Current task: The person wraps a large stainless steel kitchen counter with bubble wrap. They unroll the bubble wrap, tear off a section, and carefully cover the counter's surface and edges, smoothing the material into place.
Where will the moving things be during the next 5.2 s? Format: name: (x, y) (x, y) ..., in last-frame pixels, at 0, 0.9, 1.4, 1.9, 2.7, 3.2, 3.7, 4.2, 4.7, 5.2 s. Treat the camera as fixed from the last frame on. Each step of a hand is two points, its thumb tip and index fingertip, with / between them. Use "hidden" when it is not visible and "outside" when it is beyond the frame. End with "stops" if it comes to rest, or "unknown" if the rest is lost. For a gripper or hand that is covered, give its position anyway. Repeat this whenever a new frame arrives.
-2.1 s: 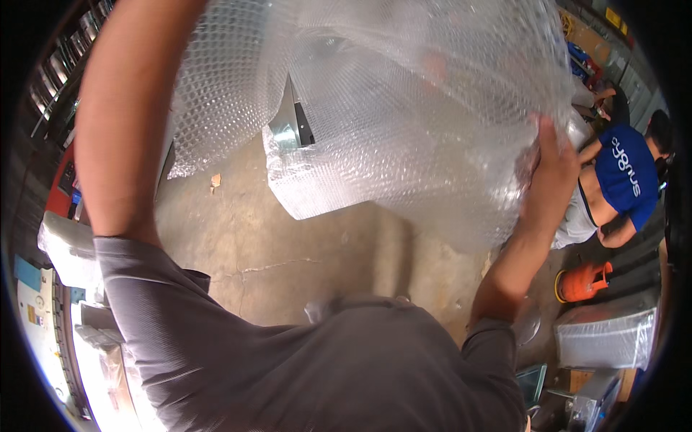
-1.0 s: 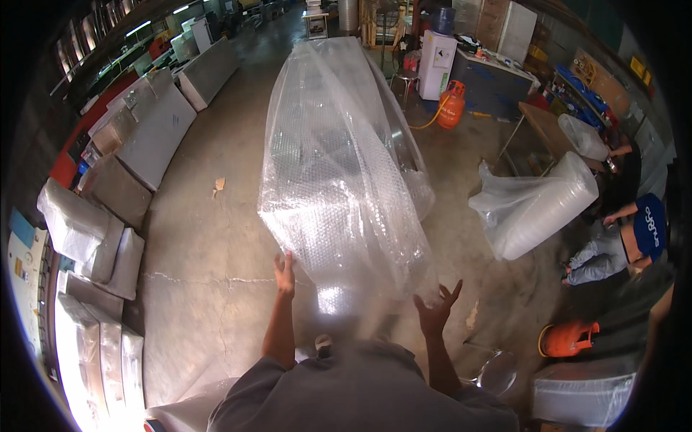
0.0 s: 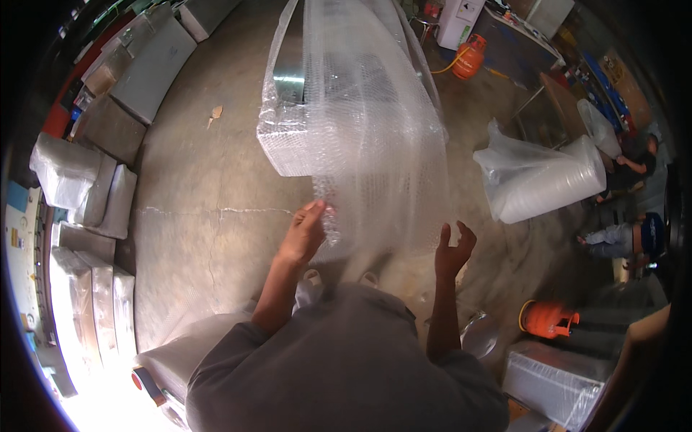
clear bubble wrap sheet: (373, 140) (353, 160) (312, 143) (309, 135) (304, 152) (299, 141) (315, 144) (342, 144) (334, 143) (309, 127)
left hand: (319, 202)/(329, 213) (295, 254)/(301, 254) (237, 239)/(265, 238) (253, 211)/(268, 223) (203, 204)/(216, 221) (188, 205)/(204, 218) (187, 211)/(201, 228) (190, 227)/(204, 242) (194, 227)/(203, 247) (200, 234)/(212, 240)
right hand: (443, 225)/(458, 222) (409, 197)/(409, 180) (275, 235)/(286, 222) (283, 241)/(274, 234) (344, 246)/(380, 213) (326, 209)/(352, 195) (430, 223)/(446, 213) (483, 241)/(493, 228) (456, 251)/(466, 235) (373, 275)/(366, 261)

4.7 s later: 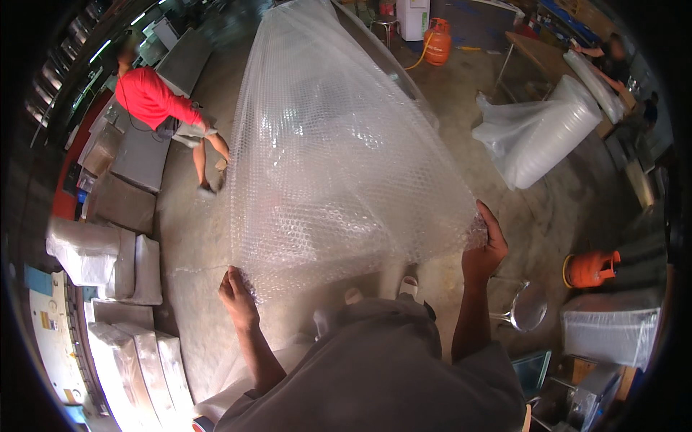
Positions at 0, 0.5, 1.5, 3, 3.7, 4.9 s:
clear bubble wrap sheet: (335, 157) (312, 150) (348, 131) (345, 96) (260, 118) (260, 118)
left hand: (228, 268)/(240, 284) (235, 276)/(248, 278) (282, 281)/(294, 286) (372, 153)/(352, 134) (368, 57)/(350, 50) outside
right hand: (476, 221)/(480, 203) (403, 262)/(392, 250) (486, 227)/(481, 212) (428, 256)/(421, 241) (474, 123)/(472, 126) (361, 9)/(361, 12)

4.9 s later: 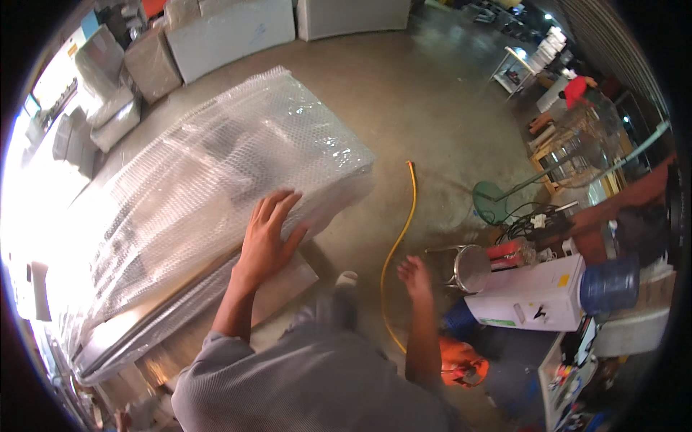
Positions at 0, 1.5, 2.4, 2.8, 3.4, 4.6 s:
clear bubble wrap sheet: (200, 189) (264, 133) (265, 124) (264, 123) (263, 123) (291, 56)
left hand: (303, 226)/(298, 196) (363, 167)/(357, 145) (357, 147)/(353, 142) (353, 133)/(347, 133) (342, 116)/(335, 118) (334, 79)/(334, 76)
right hand: (416, 258)/(409, 259) (349, 165)/(338, 157) (349, 179)/(337, 168) (351, 162)/(349, 168) (345, 129)/(346, 134) (289, 103)/(282, 96)

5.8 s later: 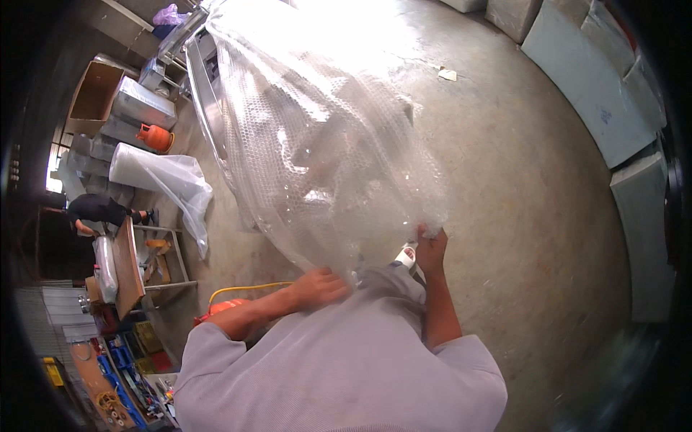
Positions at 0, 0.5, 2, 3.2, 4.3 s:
clear bubble wrap sheet: (319, 140) (339, 189) (566, 55) outside outside
left hand: (339, 295)/(344, 290) (300, 261)/(299, 252) (631, 94)/(632, 88) outside outside
right hand: (421, 223)/(418, 221) (518, 212)/(513, 188) (642, 104)/(621, 96) outside outside

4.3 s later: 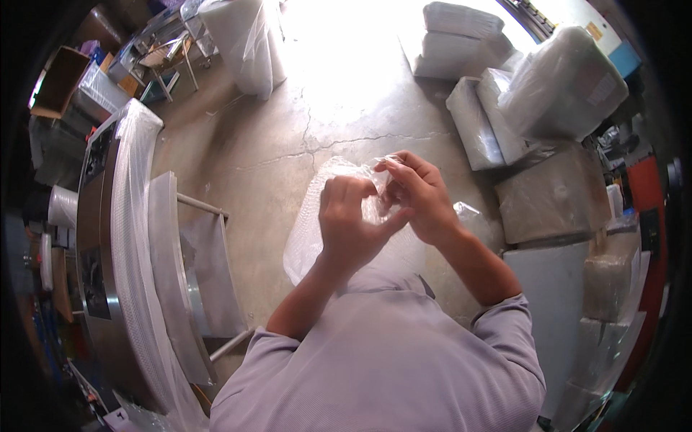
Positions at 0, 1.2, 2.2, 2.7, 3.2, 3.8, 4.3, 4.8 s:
clear bubble wrap sheet: (335, 232) (340, 105) (275, 160) (220, 127) (262, 108) (266, 109) (286, 94) (304, 100)
left hand: (402, 205)/(370, 193) (276, 96)/(281, 116) (198, 192)/(211, 210) (285, 126)/(270, 105) (306, 124)/(287, 114) (312, 123)/(305, 124) (309, 114)/(304, 122) (313, 119)/(310, 128)
right hand: (392, 162)/(381, 170) (397, 27)/(386, 28) (298, 118)/(288, 120) (285, 105)/(289, 118) (307, 91)/(304, 101) (307, 84)/(312, 100) (307, 73)/(315, 90) (332, 79)/(344, 92)

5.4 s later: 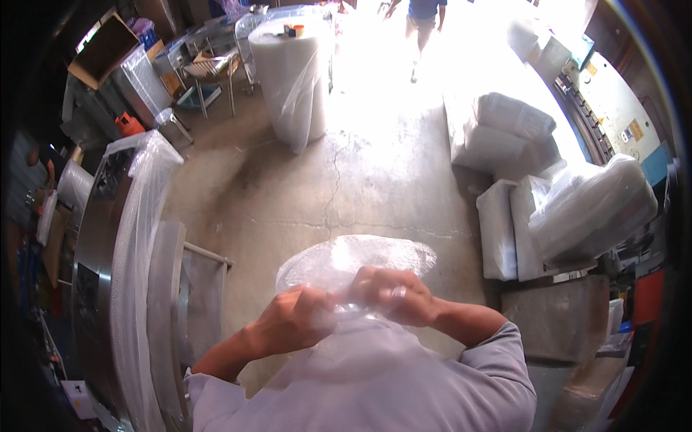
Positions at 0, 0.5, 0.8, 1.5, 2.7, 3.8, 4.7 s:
clear bubble wrap sheet: (351, 265) (333, 302) (303, 315) (291, 289) (346, 286) (335, 292) (306, 300)
left hand: (334, 321)/(329, 304) (338, 353)/(335, 341) (332, 355)/(328, 350) (287, 317)/(283, 306) (329, 325)/(326, 319) (336, 327)/(331, 314) (349, 309)/(350, 296)
right hand: (381, 298)/(376, 312) (419, 309)/(421, 334) (446, 299)/(446, 326) (431, 241)/(423, 230) (424, 313)/(418, 309) (349, 308)/(342, 288) (368, 308)/(352, 286)

